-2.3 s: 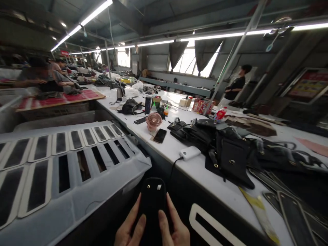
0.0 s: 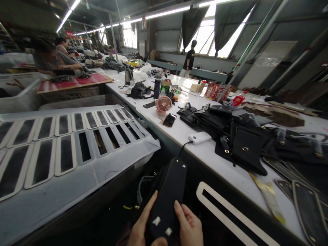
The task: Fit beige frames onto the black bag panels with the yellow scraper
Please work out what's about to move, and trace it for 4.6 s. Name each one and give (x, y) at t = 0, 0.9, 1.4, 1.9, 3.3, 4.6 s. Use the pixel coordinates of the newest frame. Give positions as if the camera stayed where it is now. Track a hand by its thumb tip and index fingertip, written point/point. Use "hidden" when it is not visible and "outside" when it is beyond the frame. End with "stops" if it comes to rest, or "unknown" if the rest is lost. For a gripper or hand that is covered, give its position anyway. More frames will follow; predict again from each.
black bag with oblong base panel: (168, 202) (155, 189) (157, 189) (153, 193) (153, 199) (151, 197)
left hand: (160, 227)/(156, 195) (140, 179)/(144, 168) (149, 185)/(147, 172) (141, 167)/(153, 164) (145, 170)/(154, 178) (148, 169)/(150, 165)
right hand: (176, 201)/(172, 211) (162, 185)/(162, 177) (166, 186)/(162, 185) (163, 193)/(159, 194) unknown

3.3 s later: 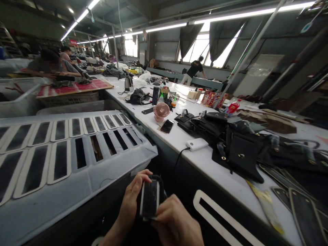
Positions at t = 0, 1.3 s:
left hand: (141, 178)/(150, 186) (144, 177)/(146, 172)

